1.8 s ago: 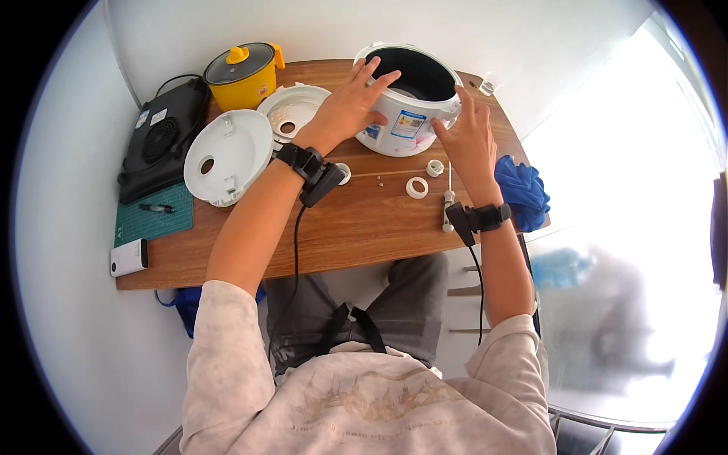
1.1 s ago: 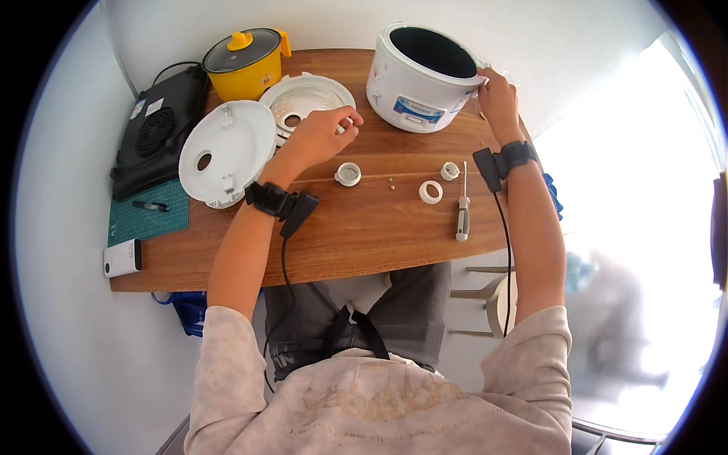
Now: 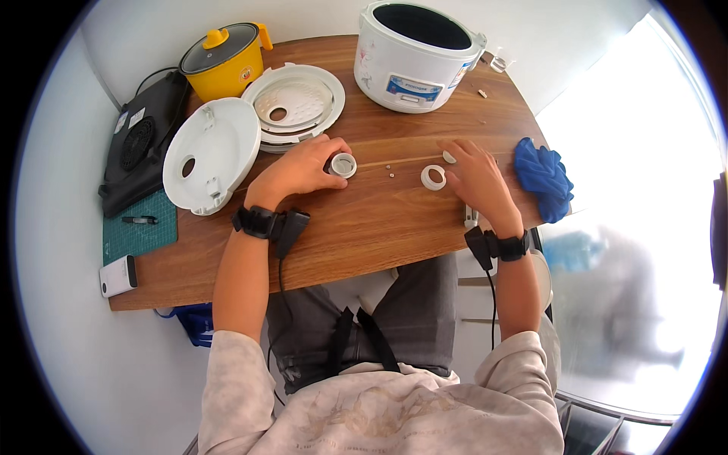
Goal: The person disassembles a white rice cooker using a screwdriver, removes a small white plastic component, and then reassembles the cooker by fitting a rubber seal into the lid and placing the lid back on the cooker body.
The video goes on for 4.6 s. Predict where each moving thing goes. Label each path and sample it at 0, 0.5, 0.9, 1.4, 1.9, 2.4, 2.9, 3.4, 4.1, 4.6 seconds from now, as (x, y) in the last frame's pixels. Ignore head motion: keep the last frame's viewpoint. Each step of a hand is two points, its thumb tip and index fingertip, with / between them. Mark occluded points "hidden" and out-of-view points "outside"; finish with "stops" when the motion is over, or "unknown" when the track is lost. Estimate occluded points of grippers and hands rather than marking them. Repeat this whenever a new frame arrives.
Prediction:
wide white plastic valve cap: (344, 166) (344, 166) (329, 156) (318, 139) (328, 140) (330, 140) (329, 142) (330, 139) (330, 142) (332, 147)
narrow white plastic valve insert: (449, 156) (453, 155) (382, 171) (348, 133) (348, 132) (346, 137) (347, 140) (348, 137) (346, 142) (349, 147)
small white ring: (433, 177) (447, 194) (447, 191) (447, 186) stops
left hand: (342, 185)/(343, 159) (343, 184)/(346, 159) (333, 175)/(336, 149) (333, 158)/(321, 127) (336, 160)/(335, 125) (341, 160)/(339, 120) (344, 165)/(338, 123) (344, 160)/(338, 130) (337, 143)/(340, 136) (335, 142)/(344, 142)
right hand: (454, 170)/(445, 142) (459, 162)/(453, 144) (386, 180)/(388, 159) (342, 150)/(341, 123) (348, 152)/(346, 125) (351, 153)/(347, 130) (352, 157)/(346, 132) (352, 157)/(346, 129) (352, 159)/(344, 131) (351, 163)/(345, 137)

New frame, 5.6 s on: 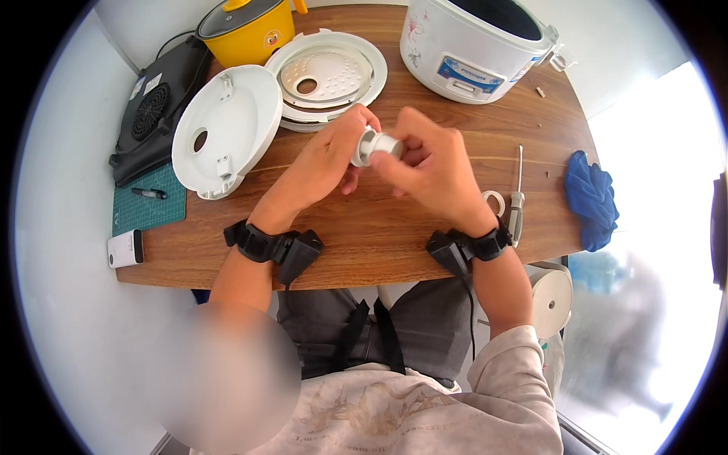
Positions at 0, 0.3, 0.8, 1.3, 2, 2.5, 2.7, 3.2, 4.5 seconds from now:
wide white plastic valve cap: (363, 147) (369, 126) (374, 123) (372, 126) (371, 126) (379, 134) (376, 135) (374, 140) (416, 134)
narrow white plastic valve insert: (387, 147) (396, 129) (398, 126) (395, 130) (392, 130) (401, 136) (398, 137) (390, 137) (419, 125)
left hand: (356, 113)/(371, 136) (364, 110)/(376, 116) (385, 145)/(386, 97) (384, 151)/(386, 104) (382, 145)/(385, 108) (380, 153)/(388, 112) (377, 156)/(386, 115) (384, 160)/(386, 121) (363, 158)/(363, 132)
right hand: (375, 160)/(391, 142) (386, 141)/(401, 121) (386, 141)/(400, 118) (385, 149)/(398, 118) (384, 140)/(397, 132) (393, 133)/(406, 138) (393, 134)/(403, 140) (387, 143)/(389, 131) (418, 143)/(429, 119)

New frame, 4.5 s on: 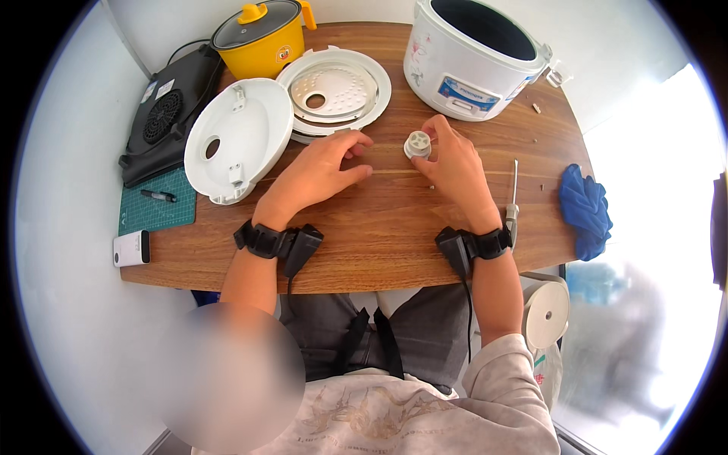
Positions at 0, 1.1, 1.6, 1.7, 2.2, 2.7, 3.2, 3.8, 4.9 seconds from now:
large white plastic lid ring: (334, 91) (337, 97) (349, 95) (353, 91) (374, 209) (330, 259) (328, 247) (334, 247) (385, 247)
translucent rubber seal ring: hidden hidden (351, 113) (351, 113) (351, 113) (351, 113) (351, 113) (350, 113) (384, 144)
left hand: (367, 171)/(367, 147) (337, 144)/(345, 133) (357, 132)/(363, 119) (360, 126)/(367, 110) (343, 257)/(368, 248) (328, 295)/(339, 288) (340, 296)/(346, 286) (334, 290)/(339, 280) (370, 299)/(378, 289)
right hand: (418, 158)/(429, 135) (447, 239)/(461, 210) (459, 282)/(470, 255) (463, 286)/(474, 260) (461, 300)/(471, 274) (437, 260)/(436, 238) (391, 140)/(379, 132) (393, 137)/(386, 133) (406, 113)/(412, 104)

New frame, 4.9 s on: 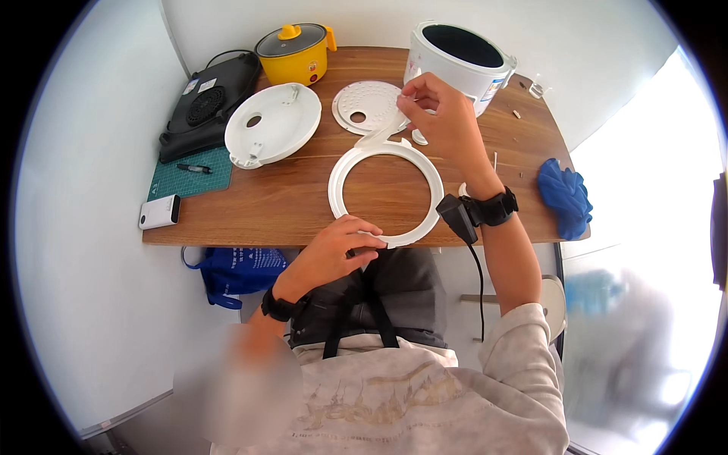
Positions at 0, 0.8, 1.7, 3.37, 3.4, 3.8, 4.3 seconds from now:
large white plastic lid ring: (386, 193) (391, 196) (398, 192) stops
translucent rubber seal ring: (387, 125) (385, 180) (396, 191) (410, 176) (410, 173) (403, 191) (405, 193)
left hand: (373, 254)/(380, 245) (355, 168)/(353, 153) (360, 166)/(353, 159) (359, 163)/(353, 162) (359, 167)/(354, 165) (368, 207)/(370, 202) (363, 210)/(370, 207)
right hand: (401, 102)/(406, 97) (425, 161)/(426, 130) (437, 171)/(432, 154) (467, 173)/(464, 162) (467, 176)/(465, 165) (441, 204)/(447, 202) (439, 186)/(448, 166)

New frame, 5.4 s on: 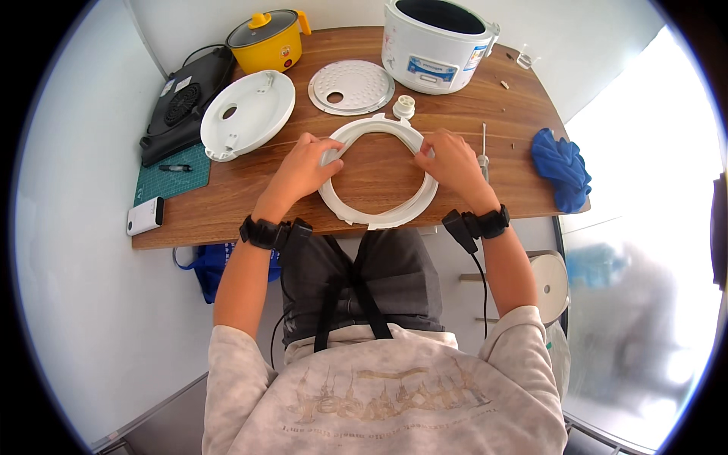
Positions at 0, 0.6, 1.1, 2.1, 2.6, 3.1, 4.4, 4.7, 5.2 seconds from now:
large white plastic lid ring: (378, 172) (376, 173) (378, 184) (377, 196) (373, 200) (375, 200) (375, 187) (373, 191) (380, 184)
translucent rubber seal ring: (378, 174) (377, 175) (379, 188) (379, 200) (376, 205) (378, 202) (375, 181) (380, 184) (388, 179)
left hand: (339, 166)/(338, 149) (336, 161)/(337, 149) (334, 168)/(341, 135) (353, 168)/(343, 150) (353, 166)/(349, 148) (355, 160)/(349, 150) (310, 197)/(317, 189) (319, 209)/(319, 202) (342, 219)/(322, 205)
right hand: (421, 155)/(427, 156) (414, 157)/(417, 143) (416, 161)/(413, 145) (408, 164)/(406, 150) (397, 171)/(401, 147) (401, 161)/(406, 139) (440, 195)/(426, 180) (429, 199)/(419, 182) (433, 171)/(440, 147)

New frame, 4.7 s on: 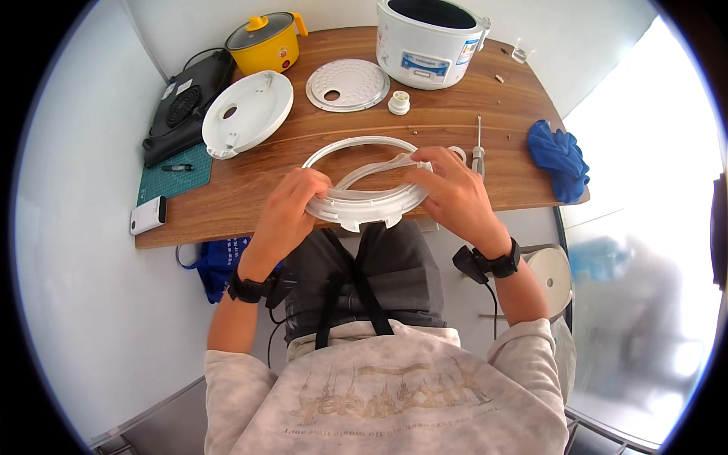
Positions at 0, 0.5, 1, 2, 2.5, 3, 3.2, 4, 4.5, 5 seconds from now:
translucent rubber seal ring: (375, 176) (384, 173) (402, 207) (411, 138) (365, 151) (366, 158) (361, 186) (362, 202) (364, 186) (364, 182)
left hand: (317, 202)/(316, 194) (339, 212)/(319, 198) (334, 220)/(310, 198) (329, 230)/(333, 215) (310, 201)/(305, 182) (317, 155)/(321, 151) (315, 162)/(316, 158) (313, 177)/(306, 171) (330, 162)/(322, 165) (326, 160)/(319, 161)
right hand: (424, 190)/(413, 172) (429, 163)/(434, 140) (447, 181)/(440, 167) (427, 128)/(420, 102) (413, 103)/(409, 104) (371, 185)/(371, 165) (351, 240)/(341, 222) (410, 202)/(418, 193) (417, 168)/(422, 168) (402, 164)/(408, 161)

